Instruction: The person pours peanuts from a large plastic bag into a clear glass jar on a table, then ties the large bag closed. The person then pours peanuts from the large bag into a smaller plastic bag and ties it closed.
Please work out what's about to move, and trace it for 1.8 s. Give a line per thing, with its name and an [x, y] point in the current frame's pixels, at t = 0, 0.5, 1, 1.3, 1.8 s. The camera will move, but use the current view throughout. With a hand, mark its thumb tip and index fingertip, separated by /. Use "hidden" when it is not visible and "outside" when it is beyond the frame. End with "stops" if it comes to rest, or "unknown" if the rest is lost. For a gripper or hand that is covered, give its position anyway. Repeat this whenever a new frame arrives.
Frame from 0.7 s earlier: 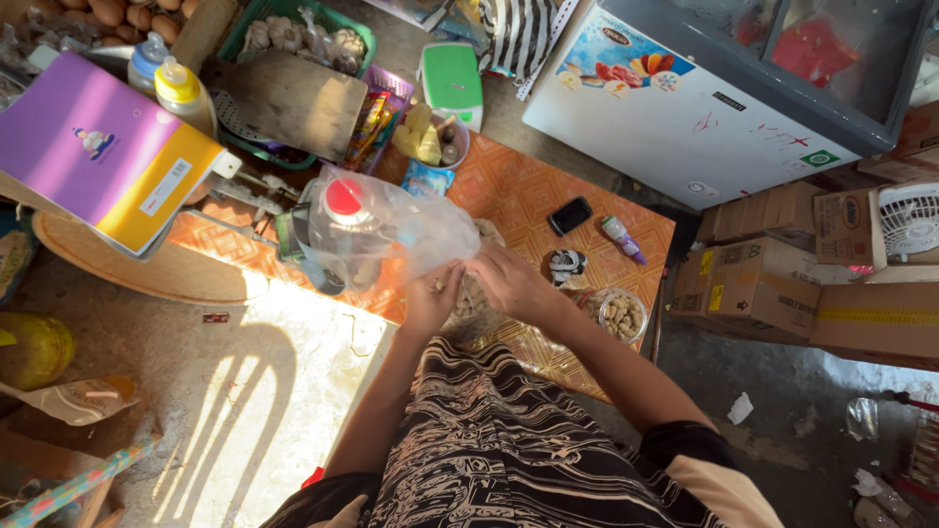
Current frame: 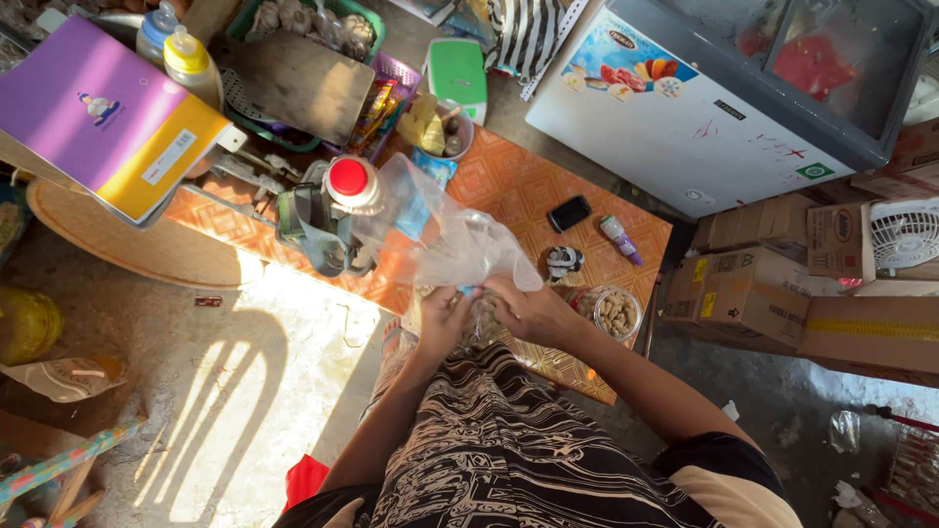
clear thin plastic bag: [458, 242] [461, 216] [481, 211] [494, 186] [533, 220]
left hand: [477, 296]/[479, 293] [473, 280]/[470, 276] [476, 285]/[461, 266] [475, 279]/[462, 263] [483, 285]/[479, 276]
right hand: [494, 301]/[489, 287] [493, 296]/[492, 287] [490, 288]/[480, 272] [486, 280]/[484, 273] [492, 281]/[490, 274]

